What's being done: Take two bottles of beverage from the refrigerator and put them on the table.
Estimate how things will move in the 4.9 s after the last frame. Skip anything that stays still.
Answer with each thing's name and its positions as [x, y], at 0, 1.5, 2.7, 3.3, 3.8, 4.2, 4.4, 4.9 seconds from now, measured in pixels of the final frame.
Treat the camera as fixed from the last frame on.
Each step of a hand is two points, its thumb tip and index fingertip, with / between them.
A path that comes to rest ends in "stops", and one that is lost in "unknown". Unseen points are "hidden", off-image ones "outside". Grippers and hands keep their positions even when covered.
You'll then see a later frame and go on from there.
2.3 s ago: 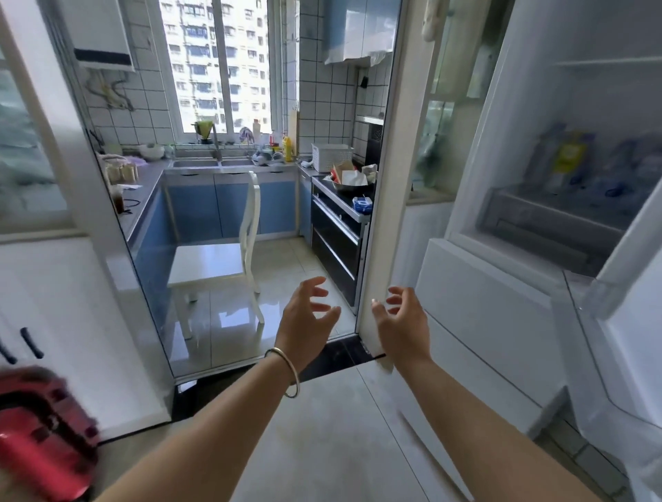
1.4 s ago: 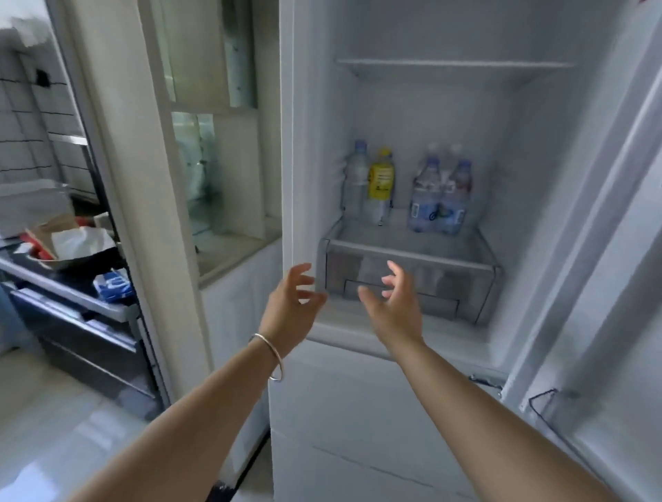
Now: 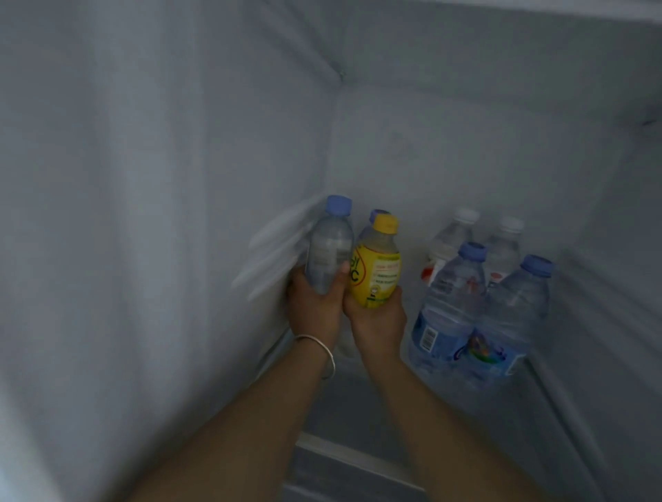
clear bottle with pale blue cap: [329, 257] hidden hidden hidden outside outside outside outside
yellow-label bottle with yellow cap: [375, 274] hidden hidden hidden outside outside outside outside

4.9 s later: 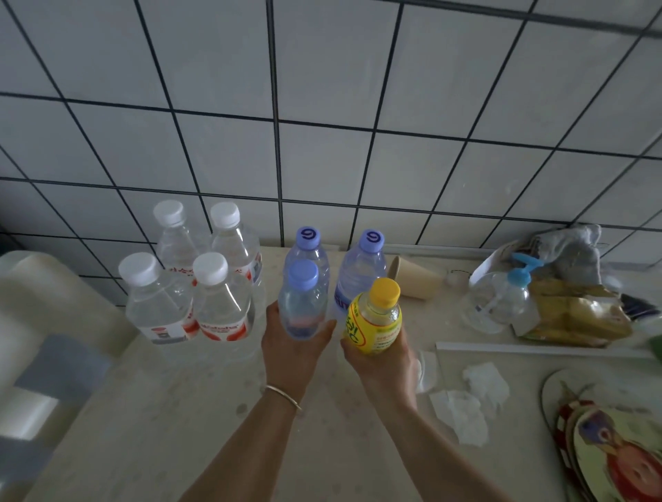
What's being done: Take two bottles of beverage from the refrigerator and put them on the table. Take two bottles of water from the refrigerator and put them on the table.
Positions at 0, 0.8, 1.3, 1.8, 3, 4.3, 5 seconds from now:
left hand: [338, 322]/[296, 300] outside unknown
right hand: [343, 340]/[373, 318] outside unknown

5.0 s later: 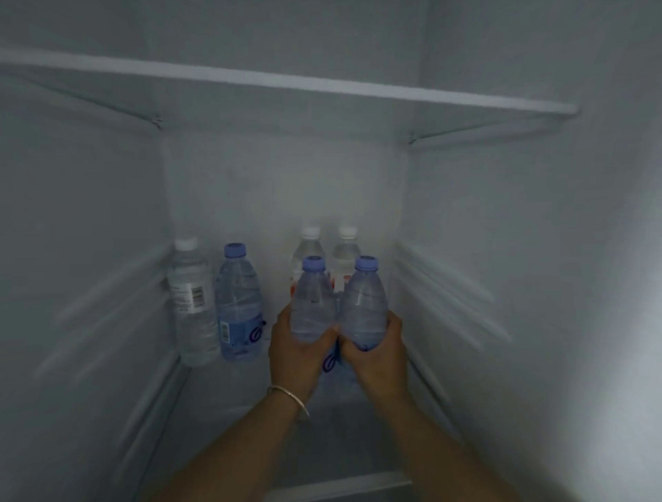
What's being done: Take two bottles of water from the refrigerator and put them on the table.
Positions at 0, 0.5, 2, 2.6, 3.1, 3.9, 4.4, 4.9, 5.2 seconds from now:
blue Ganten water bottle: [313, 316] outside hidden hidden outside outside outside stops
blue Ganten water bottle with colorful label: [363, 314] outside hidden hidden outside outside outside outside outside
left hand: [337, 324]/[314, 304] outside unknown
right hand: [336, 340]/[362, 316] outside unknown

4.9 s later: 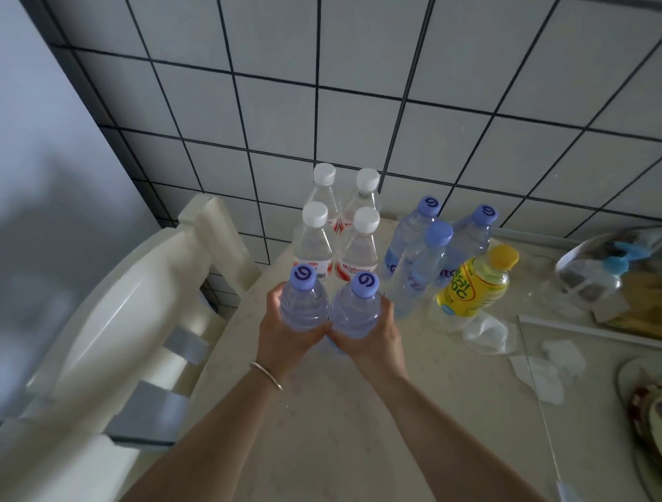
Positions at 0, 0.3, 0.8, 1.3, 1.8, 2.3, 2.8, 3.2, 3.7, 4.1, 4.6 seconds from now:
left hand: [329, 319]/[312, 308] [330, 357]/[278, 304] outside unknown
right hand: [326, 331]/[361, 302] [345, 374]/[387, 333] outside unknown

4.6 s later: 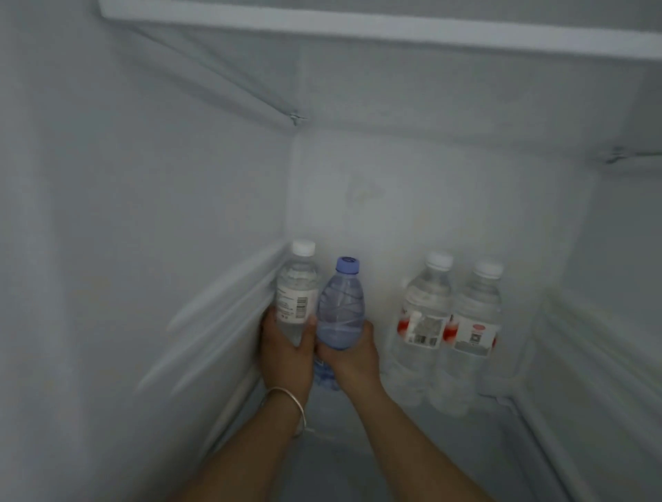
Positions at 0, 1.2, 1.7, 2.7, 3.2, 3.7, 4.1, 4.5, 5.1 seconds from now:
white-label water bottle with white cap: [296, 305] hidden hidden hidden hidden hidden outside outside outside
blue Ganten water bottle: [339, 319] hidden hidden hidden hidden hidden hidden outside outside

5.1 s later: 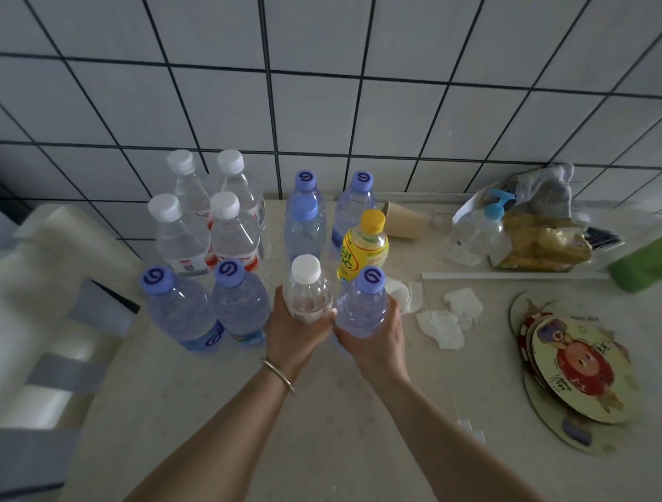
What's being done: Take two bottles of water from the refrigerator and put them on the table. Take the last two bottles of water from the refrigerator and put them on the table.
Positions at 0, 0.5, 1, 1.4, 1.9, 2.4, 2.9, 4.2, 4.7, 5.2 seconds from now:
white-label water bottle with white cap: [307, 295] [319, 306] [319, 306] [319, 306] hidden hidden hidden hidden hidden hidden
left hand: [336, 310]/[308, 290] [320, 379]/[267, 335] unknown
right hand: [338, 323]/[352, 312] [355, 390]/[391, 341] unknown

